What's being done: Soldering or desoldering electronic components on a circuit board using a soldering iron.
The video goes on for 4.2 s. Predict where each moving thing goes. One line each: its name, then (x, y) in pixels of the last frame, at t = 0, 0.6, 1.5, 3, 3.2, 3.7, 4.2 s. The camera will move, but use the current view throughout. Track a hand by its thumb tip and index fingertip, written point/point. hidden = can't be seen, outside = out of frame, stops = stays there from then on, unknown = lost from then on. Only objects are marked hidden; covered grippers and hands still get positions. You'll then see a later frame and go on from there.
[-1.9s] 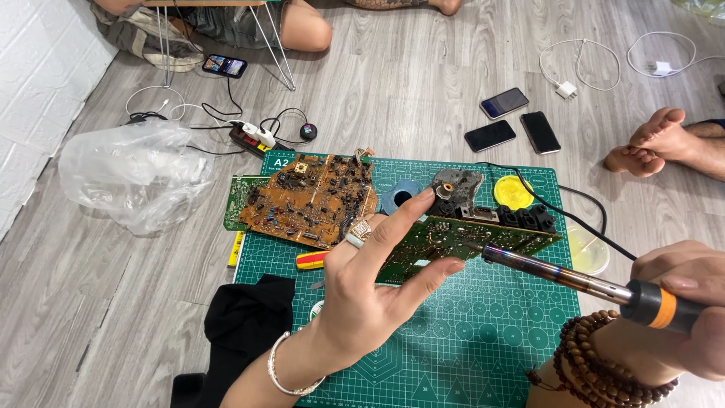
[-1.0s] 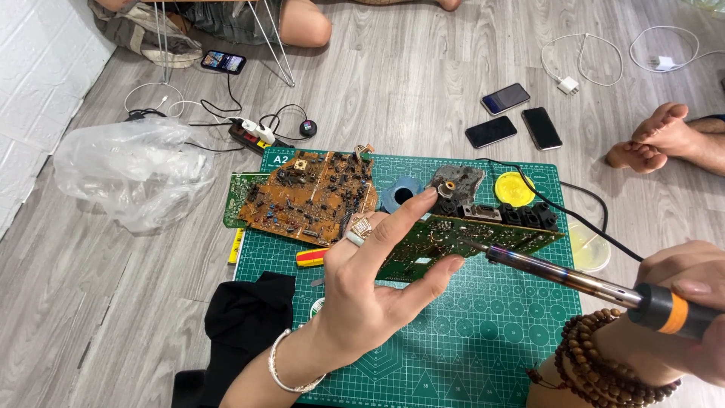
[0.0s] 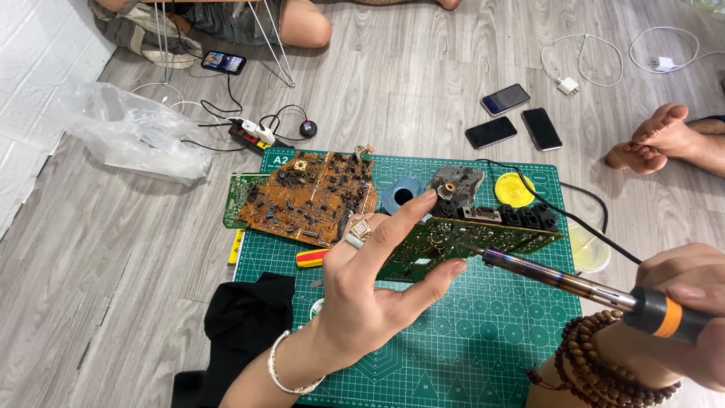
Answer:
green-backed circuit board with black connectors: (457, 237) (459, 237) (458, 234) (460, 222) stops
black and orange soldering iron: (646, 308) (646, 312) (632, 335) (615, 329) stops
left hand: (459, 267)/(427, 198) (467, 274)/(428, 197) (471, 261)/(438, 203) (460, 240)/(443, 197) (461, 240)/(444, 198) (460, 244)/(445, 199) (465, 248)/(446, 200)
right hand: (692, 310)/(684, 295) (674, 315)/(682, 296) (604, 343)/(665, 311) (671, 354)/(646, 315) (685, 350)/(653, 314) (676, 352)/(649, 314) (666, 356)/(645, 320)

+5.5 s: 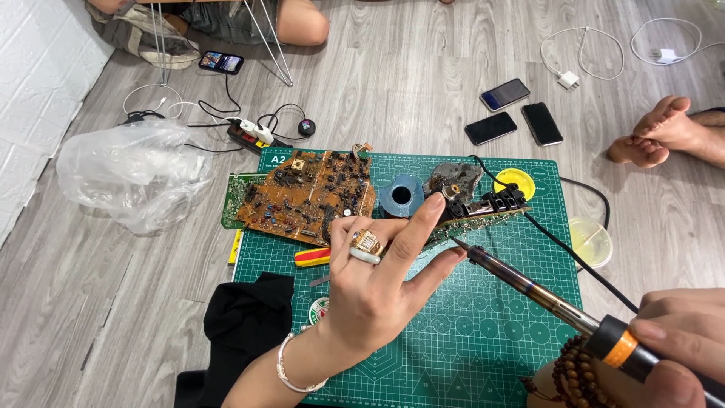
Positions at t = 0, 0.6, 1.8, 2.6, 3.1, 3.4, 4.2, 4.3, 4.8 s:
green-backed circuit board with black connectors: (455, 224) (457, 226) (452, 231) (438, 221) (438, 222) (439, 227) (440, 231) (440, 231) (453, 225)
black and orange soldering iron: (606, 335) (607, 337) (693, 340) (587, 167) (575, 168) (581, 172) (586, 180) (586, 180) (600, 184)
left hand: (456, 246)/(437, 199) (456, 246)/(437, 200) (461, 251)/(431, 199) (436, 250)/(386, 172) (430, 241)/(396, 174) (432, 248)/(396, 180) (447, 269)/(398, 178) (446, 265)/(395, 179) (439, 244)/(402, 213)
right hand: (663, 367)/(634, 324) (662, 363)/(641, 325) (720, 303)/(698, 319) (559, 199)/(604, 157) (545, 214)/(596, 162) (547, 221)/(602, 171) (547, 224)/(610, 179) (546, 225)/(609, 181) (560, 225)/(628, 187)

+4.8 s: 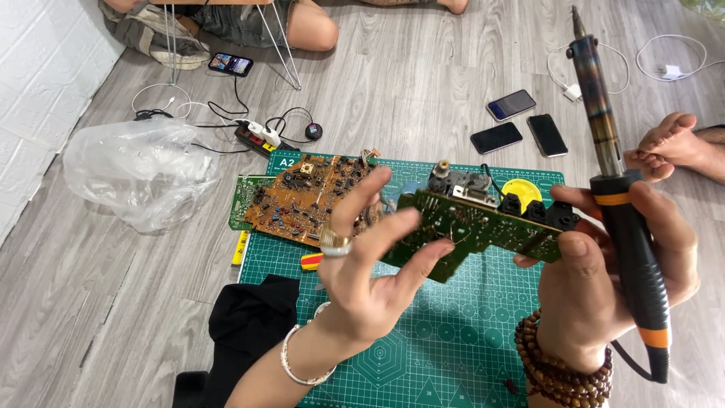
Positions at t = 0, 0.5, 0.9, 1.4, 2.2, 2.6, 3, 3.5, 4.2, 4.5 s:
green-backed circuit board with black connectors: (464, 227) (462, 227) (461, 228) (459, 231) (456, 245) (449, 237) (455, 239) stops
black and orange soldering iron: (612, 189) (616, 199) (618, 205) (618, 206) (623, 202) (668, 261) (702, 307) (656, 306) (643, 301) (642, 302)
left hand: (451, 245)/(415, 213) (453, 251)/(436, 238) (452, 251)/(438, 239) (450, 257)/(412, 219) (450, 282)/(419, 196) (451, 270)/(410, 201) (456, 271)/(413, 206) (461, 267)/(424, 206) stops
right hand: (571, 229)/(640, 193) (566, 237)/(644, 208) (566, 241)/(641, 217) (567, 244)/(646, 218) (619, 256)/(663, 208) outside/(716, 301) (711, 302)/(686, 329) (667, 314)/(683, 284) (645, 309)/(677, 285) (646, 309)/(677, 289)

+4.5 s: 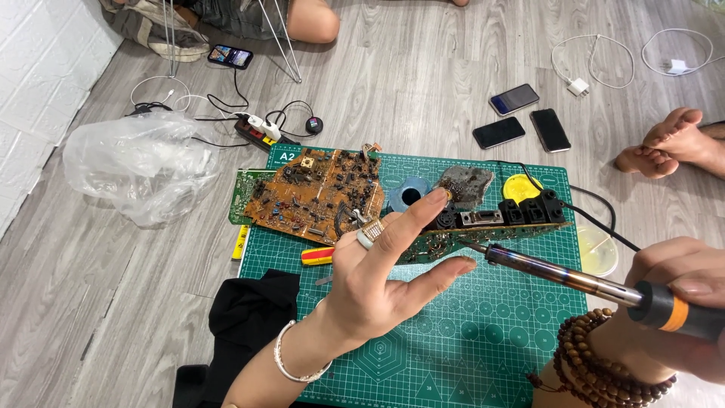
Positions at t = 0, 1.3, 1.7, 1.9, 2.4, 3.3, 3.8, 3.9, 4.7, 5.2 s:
green-backed circuit board with black connectors: (464, 237) (464, 237) (465, 238) (465, 239) (467, 240) (479, 315) (472, 349) (472, 353) (465, 363) (468, 365)
black and orange soldering iron: (651, 304) (648, 305) (646, 303) (647, 304) (707, 311) (721, 200) (708, 212) (706, 216) (692, 222) (688, 213)
left hand: (469, 265)/(433, 203) (469, 266)/(433, 202) (469, 266)/(433, 202) (466, 263)/(433, 205) (470, 271)/(437, 205) (471, 338)/(467, 334) (414, 404)/(449, 353) (434, 382)/(453, 362) (424, 338)/(435, 365) (446, 346)/(453, 379)
right hand: (655, 311)/(688, 291) (654, 310)/(685, 292) (670, 312)/(679, 290) (654, 309)/(684, 292) outside/(694, 339) outside outside outside outside/(716, 294) outside/(713, 293)

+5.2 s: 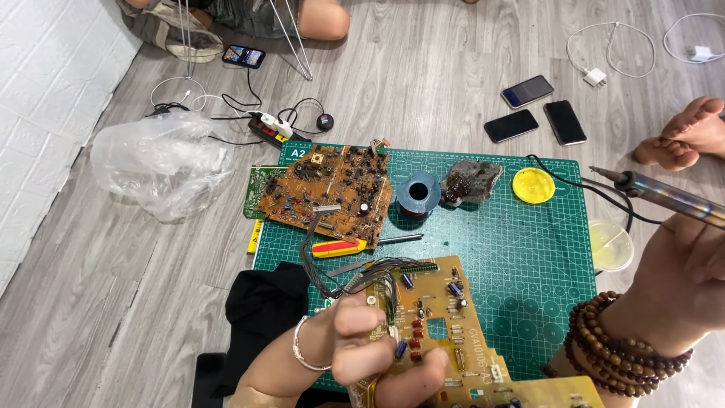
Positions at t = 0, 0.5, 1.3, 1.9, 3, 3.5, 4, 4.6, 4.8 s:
green-backed circuit board with black connectors: (462, 358) (466, 302) (434, 219) (434, 217) (447, 233) stops
black and orange soldering iron: (693, 206) (692, 192) (689, 179) (685, 272) (643, 259) (647, 263) stops
left hand: (441, 340)/(446, 371) (436, 320)/(414, 275) (414, 237)/(392, 166) (417, 236)/(389, 190) (434, 253)/(425, 199) (433, 259)/(430, 207) stops
right hand: outside/(720, 288) outside/(707, 292) (721, 270)/(699, 295) (697, 275)/(673, 298) (723, 248)/(670, 238) (718, 258)/(675, 243) (692, 273)/(677, 244) (691, 268)/(676, 243) (686, 272)/(677, 242)

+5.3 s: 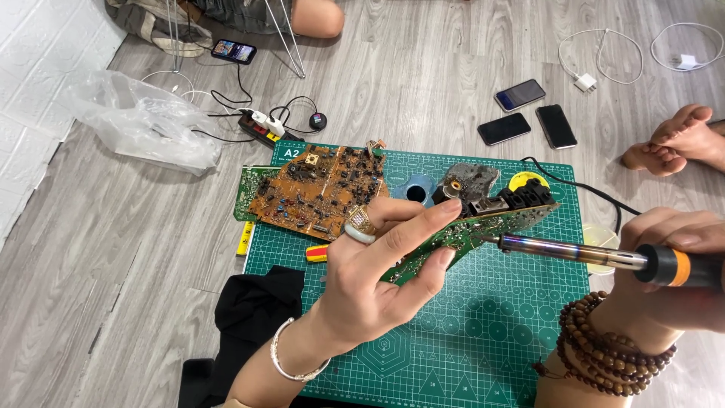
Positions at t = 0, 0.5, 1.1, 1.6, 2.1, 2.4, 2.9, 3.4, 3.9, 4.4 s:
green-backed circuit board with black connectors: (463, 231) (461, 229) (461, 225) (466, 233) (466, 235) (466, 235) (463, 231) (444, 225) (434, 221) (433, 221)
black and orange soldering iron: (655, 264) (667, 265) (682, 262) (663, 265) (666, 263) (666, 263) (681, 258) (696, 243) (703, 242) (704, 246)
left hand: (446, 255)/(452, 208) (444, 250)/(442, 198) (439, 243)/(439, 194) (447, 253)/(448, 204) (446, 256)/(447, 207) (446, 255)/(447, 206) (443, 247)/(443, 199) (413, 230)/(406, 175) (398, 226)/(390, 173) (397, 227)/(388, 172)
right hand: (697, 276)/(683, 242) (706, 266)/(691, 241) outside/(702, 240) outside/(696, 246) (724, 274)/(696, 244) (722, 272)/(695, 242) outside/(708, 235) outside/(721, 224) outside outside

